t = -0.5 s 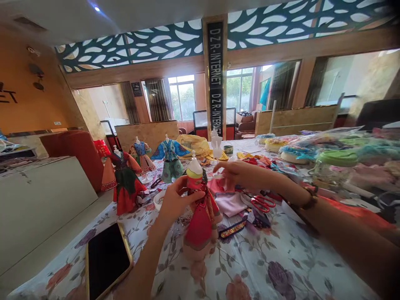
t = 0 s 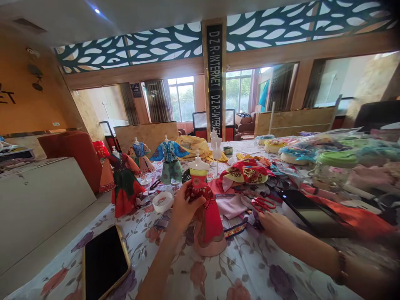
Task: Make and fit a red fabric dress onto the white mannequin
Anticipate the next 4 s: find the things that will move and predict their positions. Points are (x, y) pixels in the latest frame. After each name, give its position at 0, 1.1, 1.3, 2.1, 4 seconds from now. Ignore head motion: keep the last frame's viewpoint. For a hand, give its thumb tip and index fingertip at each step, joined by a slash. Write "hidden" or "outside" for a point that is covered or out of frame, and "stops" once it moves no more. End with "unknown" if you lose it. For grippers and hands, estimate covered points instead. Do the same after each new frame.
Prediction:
left hand: (205, 196)/(198, 182) (208, 213)/(193, 189) (197, 212)/(184, 199) (198, 211)/(195, 210) (180, 233)/(184, 228)
right hand: (268, 228)/(261, 227) (213, 196)/(208, 187) (218, 196)/(216, 190) (215, 202)/(215, 208) (231, 218)/(222, 216)

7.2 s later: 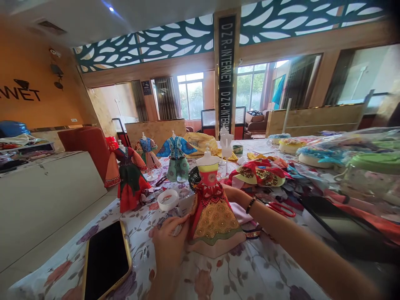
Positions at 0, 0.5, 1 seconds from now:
left hand: (186, 220)/(189, 218) (187, 222)/(190, 227) (190, 223)/(191, 215)

